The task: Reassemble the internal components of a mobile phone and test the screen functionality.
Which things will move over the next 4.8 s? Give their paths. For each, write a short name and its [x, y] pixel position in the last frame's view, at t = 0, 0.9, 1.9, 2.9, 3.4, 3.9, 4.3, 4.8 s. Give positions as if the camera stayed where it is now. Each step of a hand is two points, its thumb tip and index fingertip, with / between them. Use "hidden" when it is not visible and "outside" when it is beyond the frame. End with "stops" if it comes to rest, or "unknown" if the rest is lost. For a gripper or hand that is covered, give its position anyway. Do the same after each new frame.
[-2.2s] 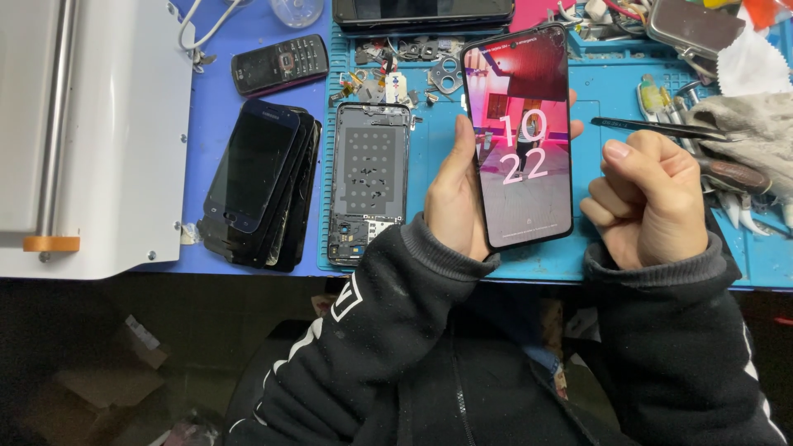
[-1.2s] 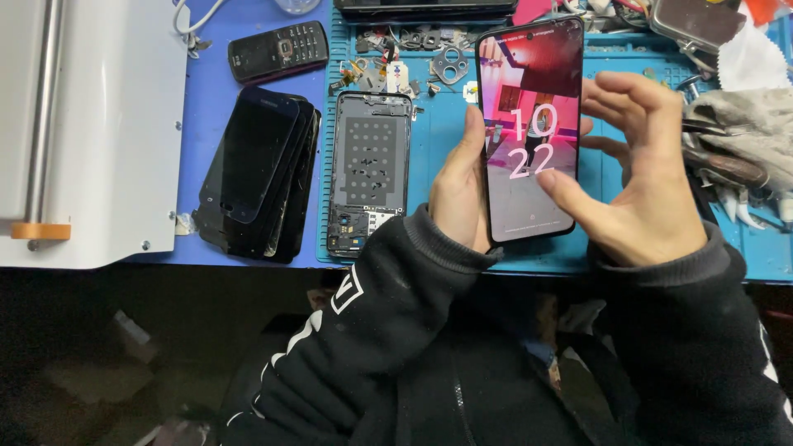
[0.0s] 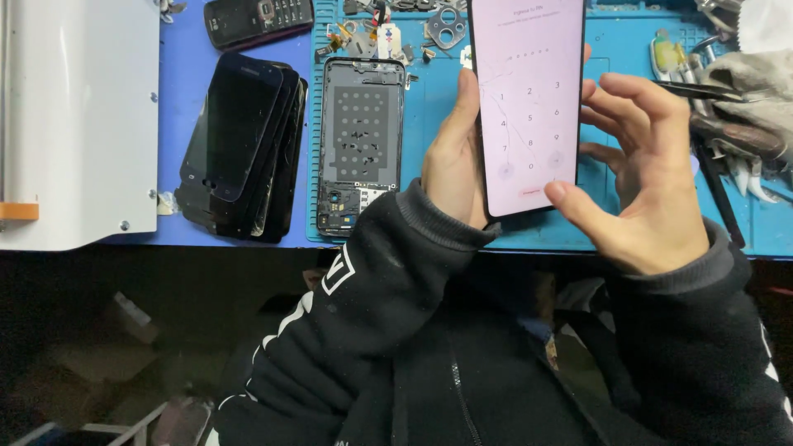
left hand: [458, 69]/[550, 48] [456, 68]/[540, 56] [454, 69]/[538, 53] [459, 73]/[539, 64] [463, 69]/[548, 56] [472, 77]/[548, 79] [470, 70]/[540, 65] [467, 65]/[557, 68]
right hand: [554, 190]/[613, 83] [575, 194]/[632, 90] [571, 198]/[638, 95] [516, 221]/[606, 80] [561, 187]/[662, 71] [509, 124]/outside [509, 144]/[538, 22] [522, 197]/[542, 110]

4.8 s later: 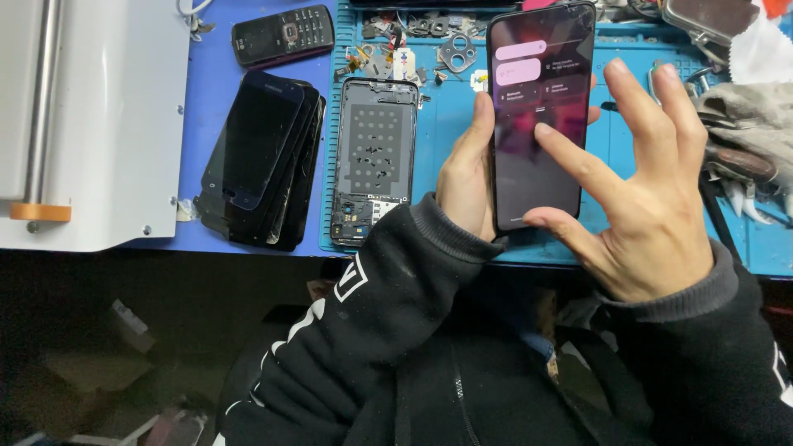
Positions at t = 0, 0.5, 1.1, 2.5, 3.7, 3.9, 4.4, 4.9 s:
left hand: [473, 91]/[558, 96] [474, 92]/[555, 87] [477, 89]/[547, 84] [483, 85]/[551, 74] [484, 92]/[547, 79] [481, 87]/[557, 87] [472, 88]/[561, 77] [472, 88]/[557, 73]
right hand: [525, 217]/[544, 135] [543, 182]/[578, 92] [514, 154]/[546, 55] [500, 155]/[531, 56] [510, 162]/[541, 65] [553, 161]/[596, 78] [568, 185]/[597, 107] [576, 198]/[583, 142]

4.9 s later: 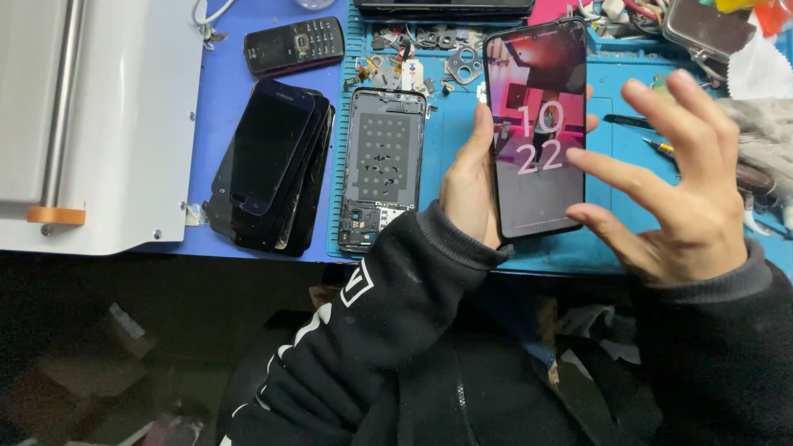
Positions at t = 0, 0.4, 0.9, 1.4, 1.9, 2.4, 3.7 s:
smartphone with cracked screen: [538, 129] [547, 132] [548, 130] [537, 143] [543, 143] [587, 126] [603, 138]
left hand: [476, 101]/[556, 88] [483, 100]/[571, 93] [485, 99]/[577, 94] [475, 112]/[558, 103] [478, 114]/[552, 103] [481, 169]/[519, 139] [484, 174]/[501, 145]
right hand: [575, 207]/[582, 152] [598, 188]/[653, 100] [627, 144]/[615, 127] [606, 145]/[562, 143] [601, 145]/[562, 139] [648, 133]/[607, 125] [652, 138]/[613, 121]

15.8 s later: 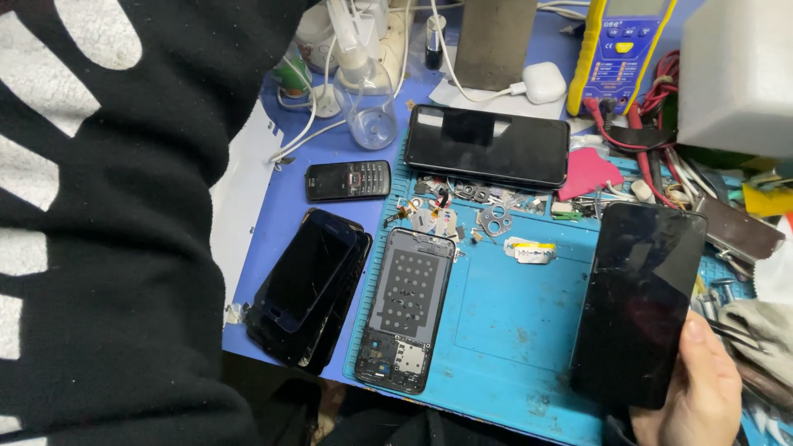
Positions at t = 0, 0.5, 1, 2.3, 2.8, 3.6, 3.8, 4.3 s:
smartphone with cracked screen: [637, 305] [637, 297] [638, 313] [547, 347] [558, 340] stops
right hand: [694, 325]/[656, 290] [698, 318]/[661, 290] [703, 336]/[662, 312] [659, 256]/[647, 228] [582, 92]/[605, 53] [601, 87]/[616, 66] stops

